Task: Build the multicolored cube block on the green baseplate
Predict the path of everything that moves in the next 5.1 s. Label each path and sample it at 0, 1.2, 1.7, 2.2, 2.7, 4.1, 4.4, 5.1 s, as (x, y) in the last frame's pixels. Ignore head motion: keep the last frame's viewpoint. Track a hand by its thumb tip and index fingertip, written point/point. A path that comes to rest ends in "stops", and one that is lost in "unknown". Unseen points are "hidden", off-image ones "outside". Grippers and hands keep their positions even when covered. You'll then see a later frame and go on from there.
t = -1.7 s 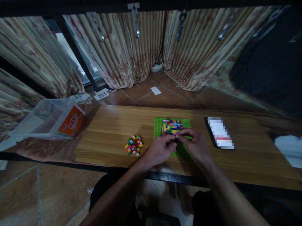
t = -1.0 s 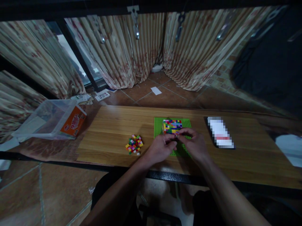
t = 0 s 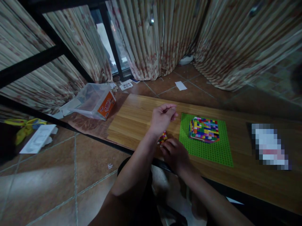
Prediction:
small pale pink brick: hidden (200, 133) (205, 134) (207, 135) (207, 135) hidden hidden hidden
left hand: (176, 108)/(177, 108) (196, 129)/(197, 129) (203, 143)/(208, 139) (204, 144)/(209, 139) (206, 145)/(209, 139) (199, 139)/(203, 138) (159, 123)/(165, 123) (163, 124)/(165, 126)
right hand: (162, 146)/(160, 146) (204, 137)/(196, 135) (208, 135)/(204, 134) (210, 135)/(209, 132) (210, 134)/(210, 135) (208, 133)/(208, 135) (208, 134)/(209, 137) (214, 133)/(212, 135)

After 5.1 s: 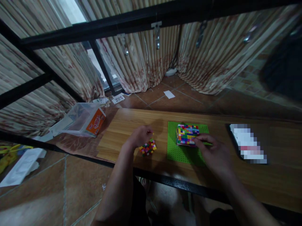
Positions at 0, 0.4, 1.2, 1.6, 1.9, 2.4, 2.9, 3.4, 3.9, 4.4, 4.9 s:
small yellow brick: hidden (185, 139) (188, 139) (187, 139) (189, 138) (198, 136) (189, 140) (189, 140) (188, 141) hidden hidden
left hand: (151, 135)/(154, 137) (184, 141)/(187, 141) (185, 141)/(188, 139) (184, 141)/(188, 140) (187, 143)/(191, 141) (180, 142)/(184, 142) (183, 149)/(189, 144) (183, 149)/(190, 145) (184, 149)/(191, 147) (189, 153)/(195, 154) (192, 146)/(192, 143)
right hand: (196, 139)/(196, 140) (189, 141)/(184, 137) (191, 141)/(184, 139) (190, 141)/(183, 140) (191, 141)/(186, 139) (200, 136)/(197, 136) (192, 140)/(189, 141) (192, 140)/(191, 140) (192, 140)/(192, 140) (192, 140)/(190, 139) (194, 142)/(191, 140)

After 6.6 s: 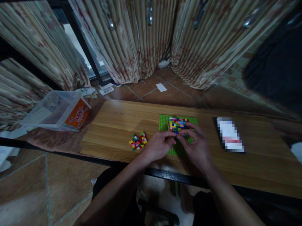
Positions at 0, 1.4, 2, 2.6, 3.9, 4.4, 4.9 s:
small white brick: hidden hidden hidden hidden (163, 134) (173, 137) (177, 136)
left hand: (174, 140)/(179, 137) (173, 141)/(181, 138) (140, 131)/(146, 129) (142, 135)/(144, 135) (162, 137)/(161, 137) (171, 140)/(172, 140) (176, 139)/(177, 141)
right hand: (179, 135)/(179, 134) (180, 138)/(176, 136) (182, 138)/(177, 136) (183, 137)/(179, 134) (175, 140)/(173, 135) (175, 140)/(170, 137) (179, 139)/(175, 135)

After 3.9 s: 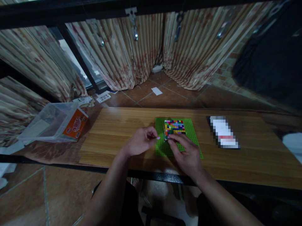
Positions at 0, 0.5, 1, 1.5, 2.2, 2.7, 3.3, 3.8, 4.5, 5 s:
small white brick: (159, 137) (168, 139) (172, 138) (172, 138) (178, 134) (171, 137) (171, 137) (171, 137) hidden hidden
left hand: (158, 140)/(157, 141) (167, 142)/(168, 142) (171, 141)/(173, 142) (169, 141)/(171, 144) (165, 139)/(168, 140) (168, 141)/(172, 139) (169, 143)/(172, 141) (169, 142)/(171, 139) (169, 142)/(171, 140) (169, 142)/(170, 141)
right hand: (170, 142)/(168, 137) (170, 142)/(166, 140) (175, 141)/(170, 137) (173, 141)/(170, 139) (180, 136)/(177, 134) (173, 139)/(170, 137) stops

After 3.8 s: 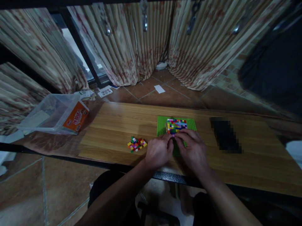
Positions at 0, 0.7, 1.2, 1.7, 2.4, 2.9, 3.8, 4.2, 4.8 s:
left hand: (171, 141)/(173, 138) (171, 141)/(172, 139) (171, 141)/(172, 140) (172, 140)/(174, 138) (170, 140)/(173, 140) (169, 142)/(170, 145) (167, 142)/(169, 135) (168, 146)/(166, 133) (168, 149)/(166, 135)
right hand: (177, 138)/(174, 136) (177, 139)/(172, 136) (177, 139)/(172, 137) (177, 140)/(171, 136) (169, 145)/(165, 141) (170, 145)/(166, 145) (174, 136)/(172, 136) stops

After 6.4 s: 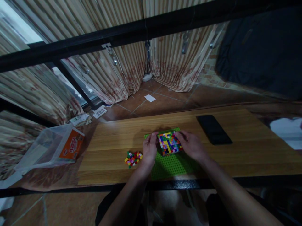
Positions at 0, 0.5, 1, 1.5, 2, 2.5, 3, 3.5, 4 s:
small yellow brick: hidden hidden (142, 157) (142, 157) (141, 155) (142, 147) (148, 138) (160, 142) (165, 140)
left hand: (155, 133)/(159, 133) (158, 134)/(161, 136) (158, 134)/(163, 135) (139, 156)/(145, 154) (138, 156)/(142, 156) (137, 147)/(142, 147) (148, 140)/(151, 139) (164, 144)/(162, 133) (169, 143)/(167, 145)
right hand: (176, 133)/(174, 136) (173, 136)/(171, 134) (173, 135)/(172, 133) (173, 133)/(175, 129) (172, 133)/(173, 131) (171, 133)/(171, 130) (174, 130)/(171, 129) (163, 143)/(161, 141) (166, 140)/(166, 143)

